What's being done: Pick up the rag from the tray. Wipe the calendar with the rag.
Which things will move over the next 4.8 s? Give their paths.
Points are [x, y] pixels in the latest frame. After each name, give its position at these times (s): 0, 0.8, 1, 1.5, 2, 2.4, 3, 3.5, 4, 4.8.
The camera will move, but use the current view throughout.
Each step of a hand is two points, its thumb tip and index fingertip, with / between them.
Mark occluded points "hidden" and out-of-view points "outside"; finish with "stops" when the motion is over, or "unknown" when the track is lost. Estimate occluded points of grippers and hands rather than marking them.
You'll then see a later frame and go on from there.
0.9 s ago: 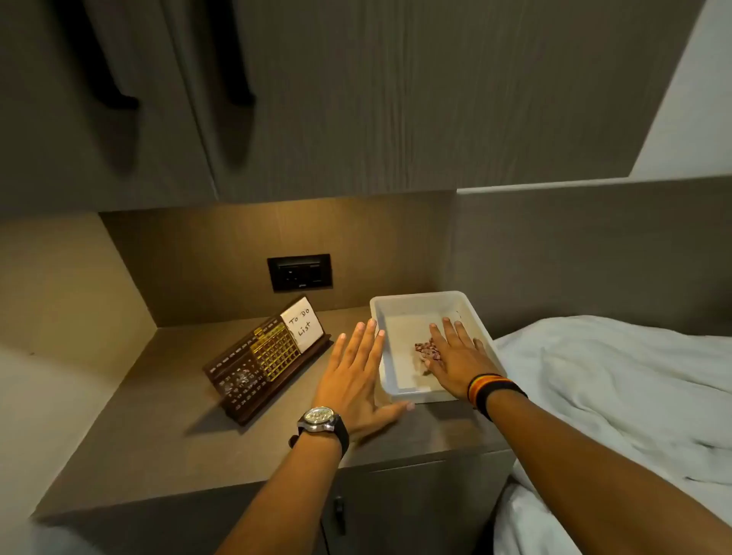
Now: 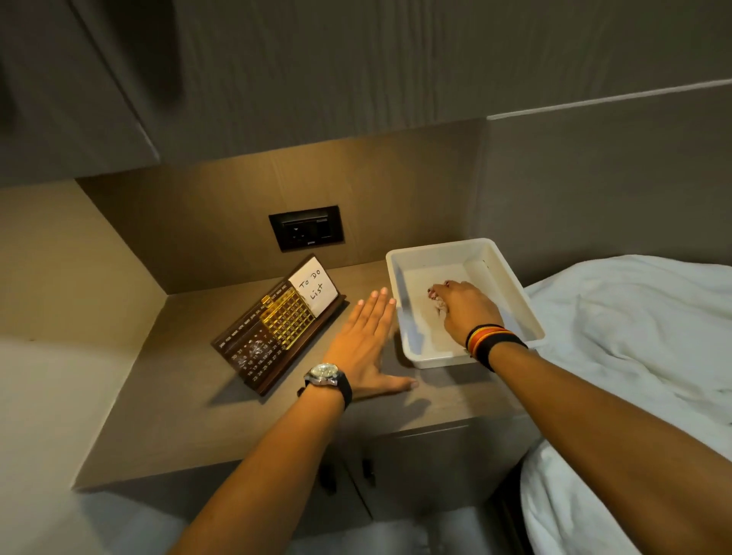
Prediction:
red and white patterned rag: [439, 296] [251, 349] [253, 357] [260, 349] [242, 362] [251, 357] [263, 339] [261, 358] [282, 338] [289, 331]
brown wooden desk calendar with to-do note: [282, 325] [275, 318] [285, 322] [282, 317] [282, 317] [288, 315] [295, 308] [296, 308] [300, 306] [306, 305]
left hand: [415, 378]/[388, 296] [237, 387]/[257, 289] [250, 384]/[275, 295] [241, 378]/[266, 289] [252, 375]/[261, 284] [258, 371]/[264, 283] [269, 369]/[268, 278] [274, 367]/[273, 279] [277, 368]/[279, 282] [283, 368]/[284, 283]
right hand: [449, 304]/[434, 284] [262, 378]/[260, 326] [260, 382]/[263, 334] [267, 381]/[270, 331] [252, 381]/[246, 338] [266, 380]/[258, 332] [267, 374]/[263, 326] [270, 387]/[262, 340] [284, 367]/[282, 321] [287, 357]/[294, 312]

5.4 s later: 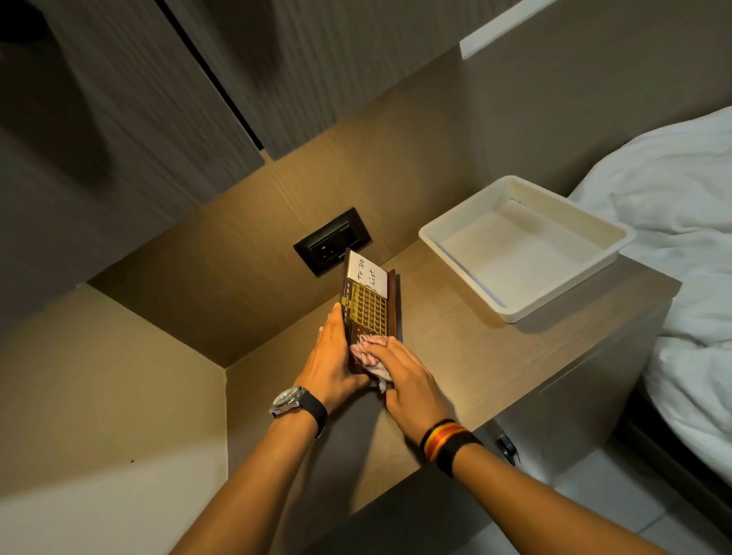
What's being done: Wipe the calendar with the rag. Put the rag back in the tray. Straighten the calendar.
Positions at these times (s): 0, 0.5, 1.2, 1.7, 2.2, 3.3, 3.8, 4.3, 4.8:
red and white patterned rag: [371, 357] [367, 353] [366, 339] [372, 361] [394, 370] [506, 255] stops
brown wooden desk calendar with to-do note: [368, 311] [369, 310] [371, 303] [370, 306] [371, 309] [379, 311] [371, 318] [371, 320] [375, 336]
left hand: [386, 377]/[345, 299] [382, 374]/[335, 302] [383, 367]/[341, 300] [385, 370]/[340, 303] [387, 375]/[339, 299] [547, 294]/[451, 268] [412, 341]/[344, 370] [353, 350]/[310, 363] [345, 369]/[308, 361]
right hand: [384, 381]/[366, 337] [383, 380]/[357, 337] [385, 368]/[361, 326] [390, 383]/[361, 346] [418, 377]/[380, 344] [456, 266]/[433, 238] [365, 263]/[369, 258] [396, 276]/[389, 265] [423, 303]/[417, 291]

